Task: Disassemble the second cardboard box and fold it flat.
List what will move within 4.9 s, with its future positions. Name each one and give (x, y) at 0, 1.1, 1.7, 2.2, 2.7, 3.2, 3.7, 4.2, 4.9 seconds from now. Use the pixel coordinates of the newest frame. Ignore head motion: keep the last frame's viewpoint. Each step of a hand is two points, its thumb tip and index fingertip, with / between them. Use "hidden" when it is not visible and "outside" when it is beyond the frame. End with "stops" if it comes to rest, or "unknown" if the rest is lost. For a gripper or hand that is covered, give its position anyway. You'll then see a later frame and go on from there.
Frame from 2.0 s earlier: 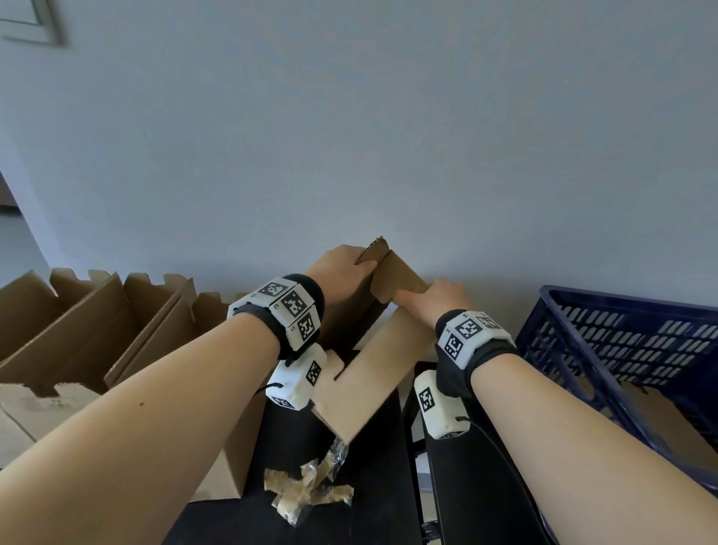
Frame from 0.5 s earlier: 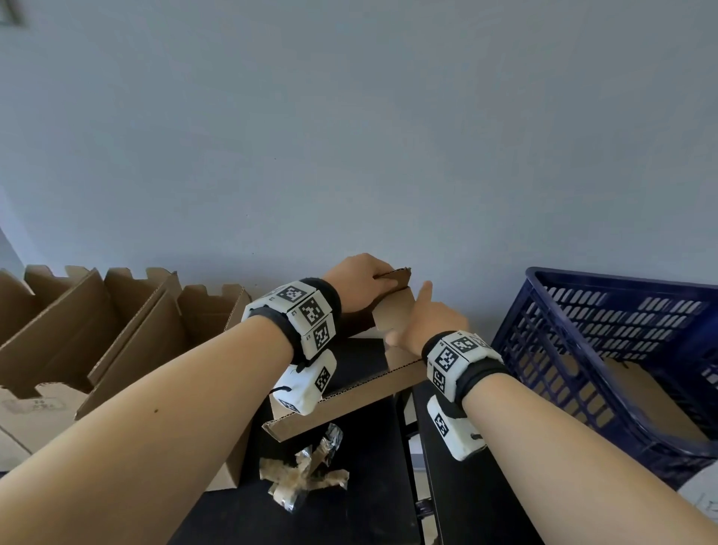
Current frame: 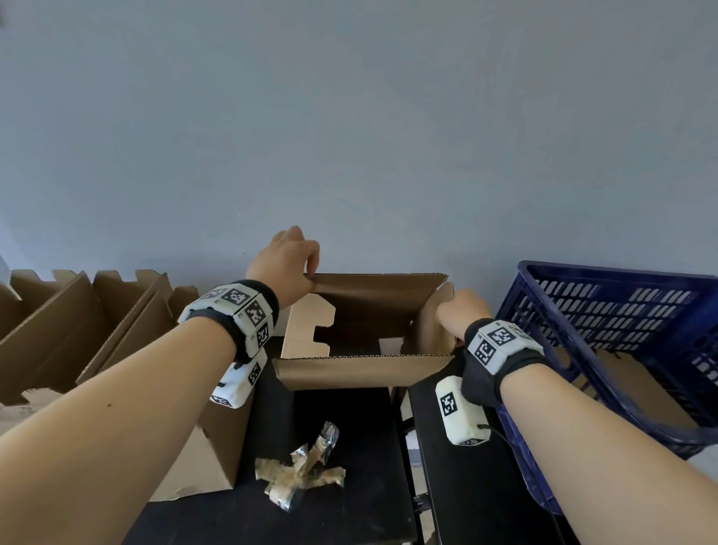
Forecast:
brown cardboard box: (365, 330) (387, 293) (409, 308) (412, 315) (392, 312) (369, 305) (407, 274) (430, 264) (611, 248)
left hand: (314, 280)/(313, 271) (321, 290)/(303, 271) (319, 304)/(333, 290) (401, 302)/(388, 307) (404, 335)/(402, 289) (329, 268)/(346, 265) (341, 251)/(309, 210) (344, 240)/(319, 240) (461, 207)/(439, 211)
right hand: (448, 312)/(446, 320) (467, 290)/(460, 283) (488, 310)/(484, 301) (479, 288)/(475, 286) (463, 261)/(456, 264) (441, 264)/(459, 232) (473, 282)/(483, 268) (518, 276)/(536, 265) outside

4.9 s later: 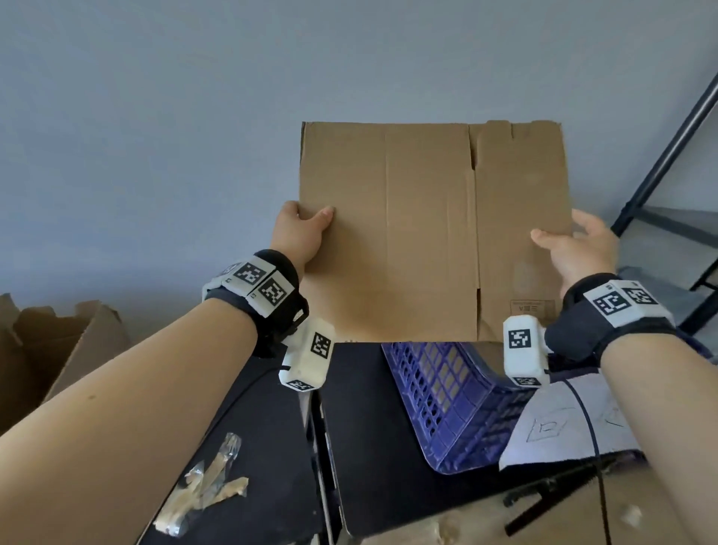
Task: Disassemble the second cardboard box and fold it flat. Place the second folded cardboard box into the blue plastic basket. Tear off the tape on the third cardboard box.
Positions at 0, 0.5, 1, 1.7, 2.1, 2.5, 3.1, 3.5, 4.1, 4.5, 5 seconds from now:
brown cardboard box: (432, 233) (600, 241) (542, 309) (502, 372) (495, 375) (492, 376) (522, 353) (522, 353) hidden hidden hidden
left hand: (329, 204)/(314, 209) (494, 204)/(471, 206) (461, 294)/(439, 301) (434, 346)/(416, 343) (466, 366)/(443, 339) (463, 368)/(442, 340) (484, 262)/(474, 266) (451, 211)/(441, 211) outside outside/(21, 409) outside/(36, 334)
right hand: (529, 227)/(566, 206) (628, 241)/(638, 227) (558, 300)/(565, 293) (528, 356)/(532, 344) (504, 376)/(474, 336) (501, 377)/(473, 334) (500, 269)/(492, 271) (476, 210)/(468, 212) (174, 343)/(159, 350) (50, 454)/(37, 399) (86, 405)/(87, 406)

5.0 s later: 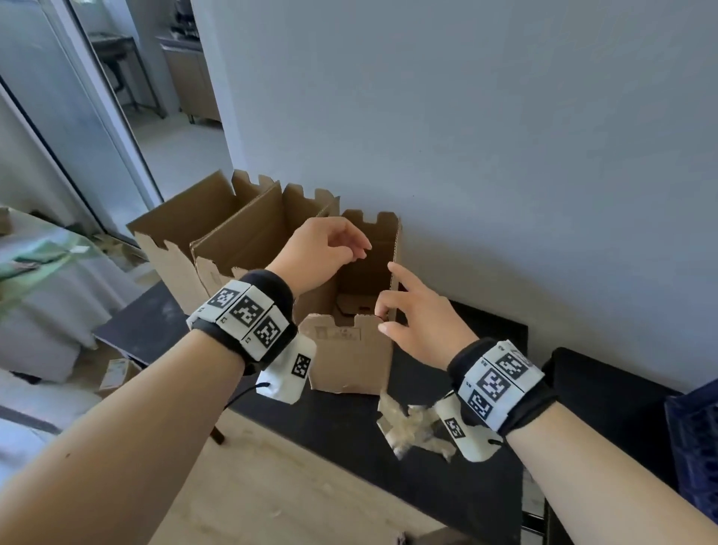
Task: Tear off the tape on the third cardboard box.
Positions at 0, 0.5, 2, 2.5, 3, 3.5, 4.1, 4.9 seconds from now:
brown cardboard box: (353, 303) (439, 282) (463, 283) (454, 290) (421, 284) (417, 288) (454, 286) (467, 302)
strip of brown packing tape: hidden hidden (465, 257) (470, 282) (452, 287) stops
left hand: (345, 249)/(369, 245) (377, 182)/(371, 181) (413, 220)/(403, 231) (395, 223)/(395, 235) (391, 225)/(384, 238) (393, 232)/(380, 262) (447, 214)/(423, 203) (527, 305)/(529, 241)
right hand: (378, 319)/(378, 319) (534, 243)/(536, 244) (536, 253)/(539, 248) (524, 258)/(531, 260) (415, 245)/(408, 228) (419, 246)/(411, 230) (478, 214)/(469, 207) (539, 291)/(532, 287)

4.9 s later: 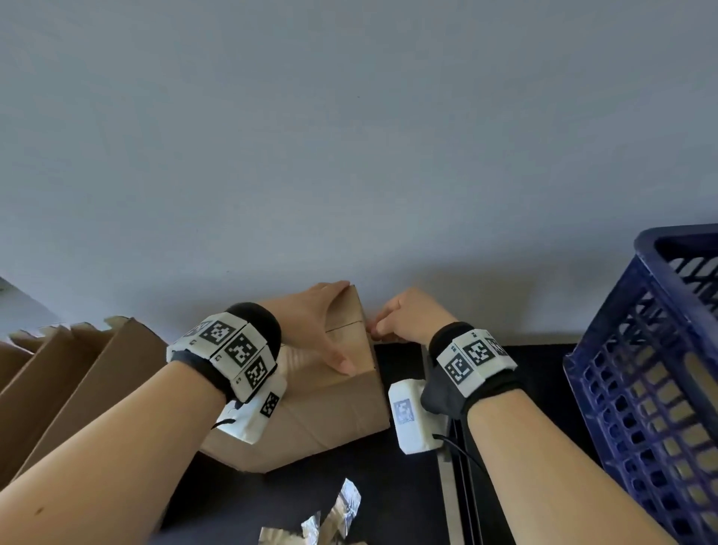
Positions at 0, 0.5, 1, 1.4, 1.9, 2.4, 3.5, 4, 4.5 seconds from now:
left hand: (352, 371)/(347, 280) (353, 373)/(348, 282) (352, 372)/(338, 284) (344, 384)/(337, 290) stops
right hand: (375, 334)/(370, 330) (361, 322)/(366, 335) (347, 327)/(364, 333) (369, 331)/(367, 339) (377, 335)/(363, 329) (370, 341)/(367, 343) (373, 346)/(378, 350) (371, 350)/(373, 356) (373, 347)/(374, 359)

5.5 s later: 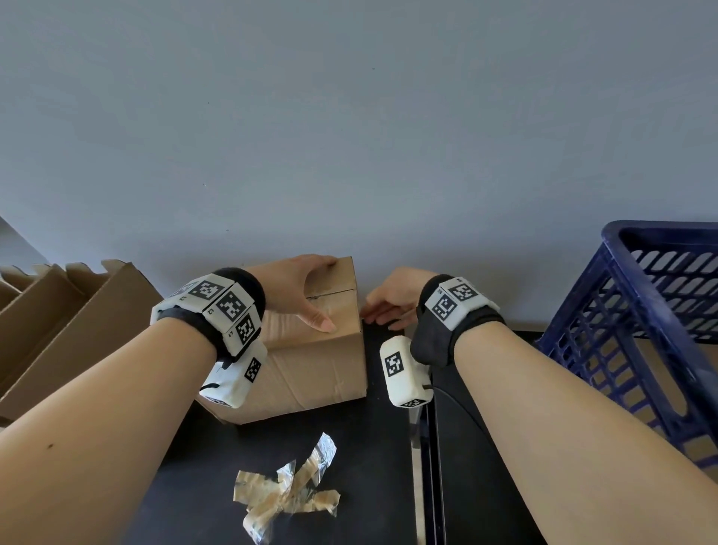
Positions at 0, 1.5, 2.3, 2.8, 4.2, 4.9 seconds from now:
strip of brown packing tape: (334, 293) (362, 291) (351, 290) (336, 283) (307, 278) (229, 291)
left hand: (336, 329)/(333, 256) (339, 330)/(337, 257) (343, 330)/(366, 268) (343, 338)/(355, 273) (320, 266)/(312, 278) (208, 265)/(200, 285)
right hand: (361, 307)/(357, 317) (374, 281)/(376, 280) (356, 287)/(352, 285) (350, 282)/(349, 276) (342, 265)/(328, 254) (323, 297)/(319, 265)

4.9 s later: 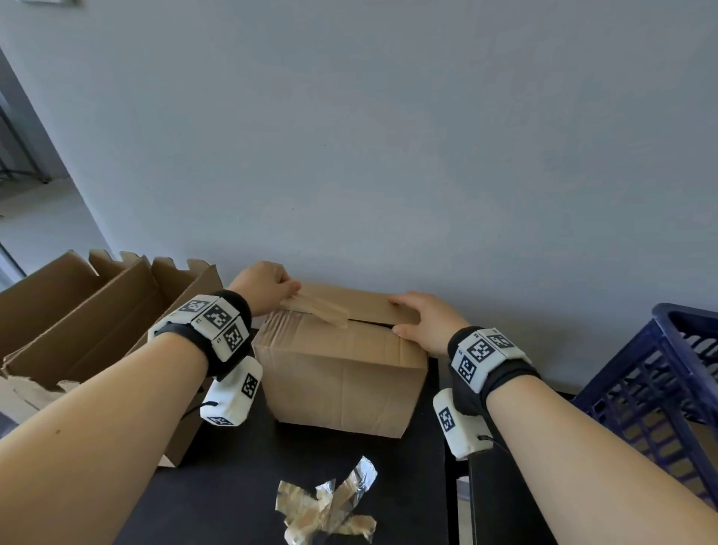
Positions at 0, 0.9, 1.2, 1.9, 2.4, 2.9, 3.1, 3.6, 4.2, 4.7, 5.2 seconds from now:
brown cardboard box: (346, 360) (356, 367) (352, 363) (356, 359) (365, 359) (356, 359) (355, 358) (374, 354) (391, 335) (373, 335) (370, 356)
strip of brown packing tape: (314, 308) (307, 306) (318, 297) (321, 300) (301, 305) (306, 313) (290, 317) (305, 301) (307, 369) (278, 418) (283, 422)
left hand: (299, 281)/(289, 297) (278, 282)/(266, 293) (298, 275)/(302, 274) (324, 297)/(302, 301) (273, 292)/(269, 303) (328, 312)/(312, 293) (324, 310)/(306, 298) (291, 292)/(280, 296) (300, 349)/(305, 340) (290, 401)/(295, 394) (295, 397)/(293, 396)
right hand: (393, 327)/(389, 297) (356, 387)/(360, 298) (328, 376)/(349, 291) (334, 370)/(348, 288) (350, 375)/(355, 290) (315, 368)/(334, 283) (314, 367)/(320, 284) (347, 354)/(349, 269) (367, 331)/(380, 246) (346, 331)/(368, 247) (315, 343)/(342, 274)

